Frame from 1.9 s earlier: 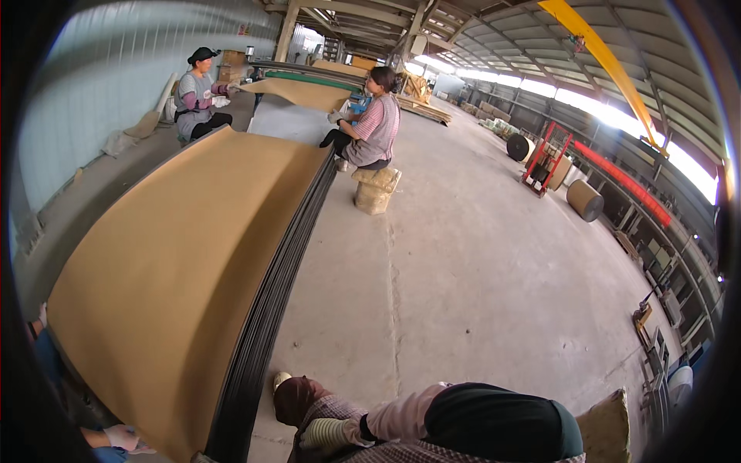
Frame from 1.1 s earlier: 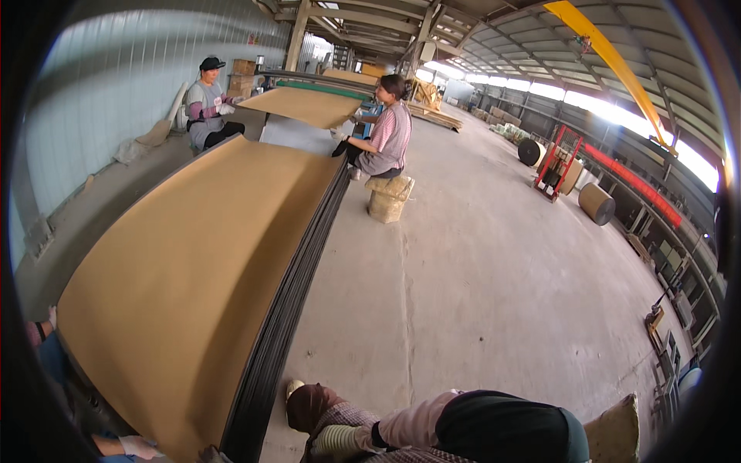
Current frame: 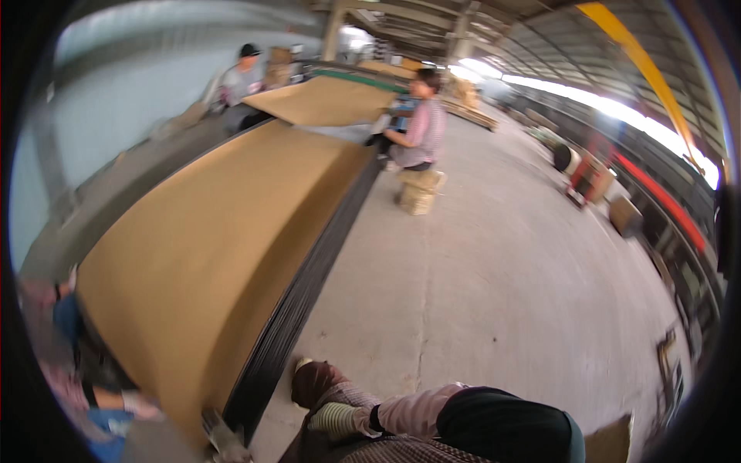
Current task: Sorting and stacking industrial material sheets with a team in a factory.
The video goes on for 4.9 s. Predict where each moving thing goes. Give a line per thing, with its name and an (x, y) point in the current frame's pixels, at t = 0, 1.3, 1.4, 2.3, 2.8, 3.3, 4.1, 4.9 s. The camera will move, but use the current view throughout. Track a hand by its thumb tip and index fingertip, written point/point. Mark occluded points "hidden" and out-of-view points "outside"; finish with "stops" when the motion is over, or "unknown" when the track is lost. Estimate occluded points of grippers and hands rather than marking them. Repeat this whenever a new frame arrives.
large brown sheet: (322, 102) (322, 102) (322, 102) (322, 102) (322, 102) (322, 102) (227, 258) (227, 256)
left hand: (244, 426)/(216, 408) (242, 406)/(232, 398) (241, 406)/(231, 398) (238, 405)/(229, 397) (200, 390)/(195, 394) (240, 373)/(206, 350) (233, 401)/(225, 397) (226, 403)/(228, 402)
right hand: (328, 436)/(317, 429) (338, 430)/(341, 420) stops

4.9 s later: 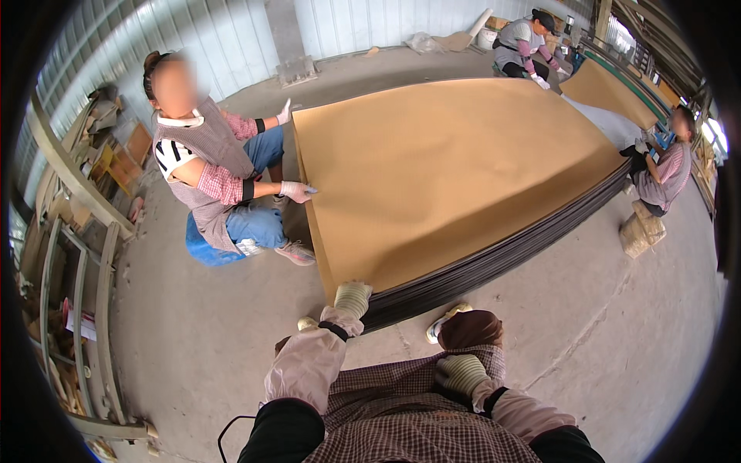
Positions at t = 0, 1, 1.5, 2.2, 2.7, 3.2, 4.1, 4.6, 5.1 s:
left hand: (362, 294)/(364, 294) (376, 318)/(368, 286) (341, 300)/(325, 293) (366, 305)/(353, 280) (367, 325)/(355, 288) (365, 323)/(355, 287) unknown
right hand: (436, 376)/(443, 369) (434, 379)/(434, 368) (432, 381)/(430, 367) (434, 377)/(440, 370) (430, 377)/(432, 369) (432, 377)/(432, 367) (431, 380)/(429, 366) (431, 379)/(431, 368) (435, 379)/(442, 372)

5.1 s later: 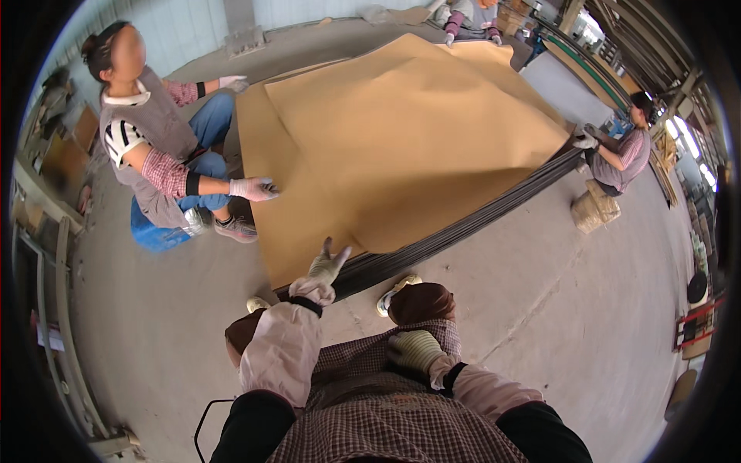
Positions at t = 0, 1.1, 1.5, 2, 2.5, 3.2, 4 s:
large brown sheet: (411, 139) (389, 144) (372, 142) (381, 147) (446, 152) stops
left hand: (350, 251)/(327, 239) (288, 254)/(282, 255) (285, 270)/(278, 270) (274, 279)/(269, 272) (311, 298)/(296, 263) (309, 295)/(298, 268) (307, 288)/(300, 268)
right hand: (390, 353)/(396, 345) (357, 286)/(355, 268) (336, 284)/(332, 261) (331, 290)/(331, 268) (380, 354)/(377, 342) stops

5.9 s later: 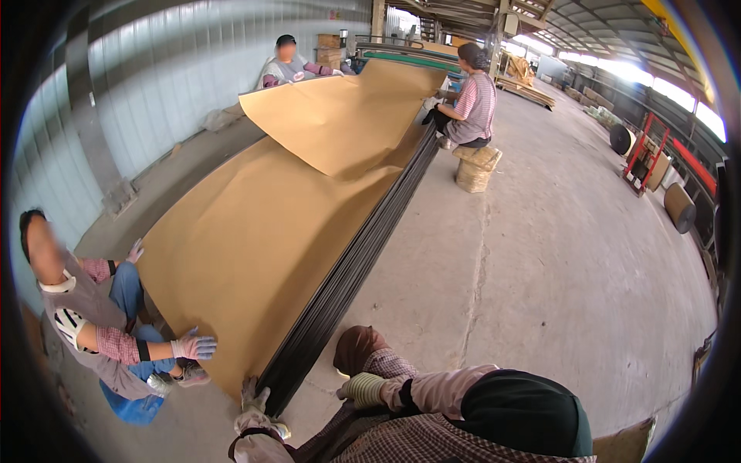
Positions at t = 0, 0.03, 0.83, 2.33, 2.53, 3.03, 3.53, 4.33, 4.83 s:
large brown sheet: (345, 118) (345, 118) (244, 240) (264, 238) stops
left hand: (267, 394)/(252, 380) (264, 398)/(249, 384) (264, 391)/(260, 385) (278, 394)/(251, 375) (283, 396)/(252, 374) unknown

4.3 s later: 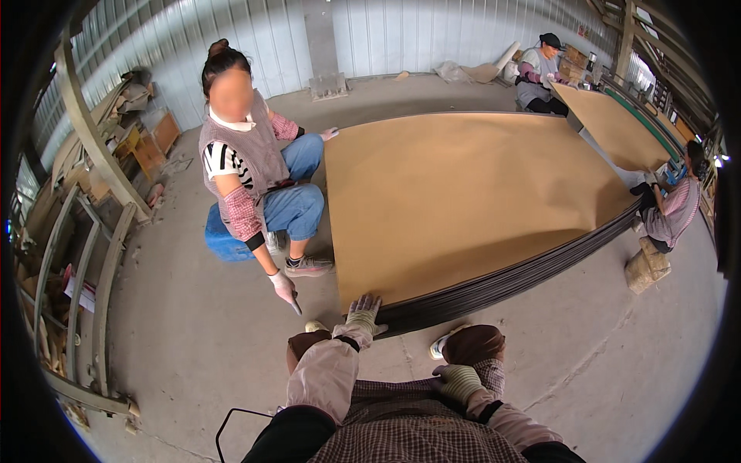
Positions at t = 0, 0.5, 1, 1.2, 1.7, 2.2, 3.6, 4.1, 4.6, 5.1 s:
large brown sheet: (614, 127) (614, 127) (614, 127) (614, 127) (614, 127) (614, 127) (462, 208) (461, 203) (466, 206) (471, 206)

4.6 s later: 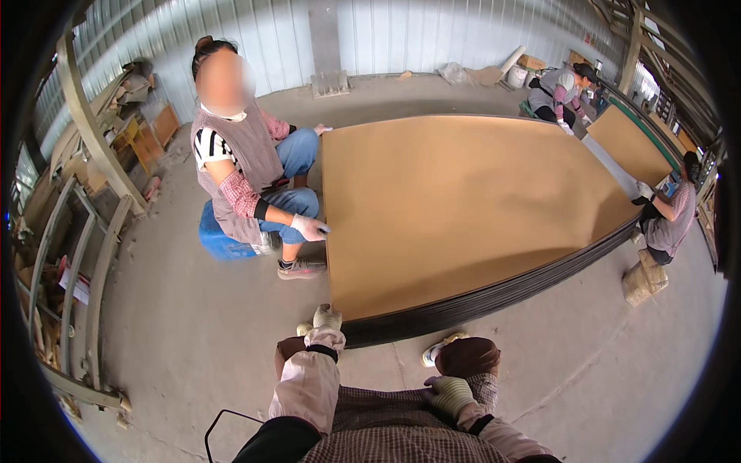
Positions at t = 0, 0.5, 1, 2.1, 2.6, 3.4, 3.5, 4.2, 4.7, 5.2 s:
left hand: (332, 314)/(321, 306) (379, 333)/(373, 302) (376, 334)/(369, 301) (367, 337)/(361, 305) (371, 337)/(364, 304) (367, 337)/(362, 306) (367, 337)/(361, 305) (358, 343)/(353, 310) (358, 341)/(352, 311) (374, 289)/(369, 285)

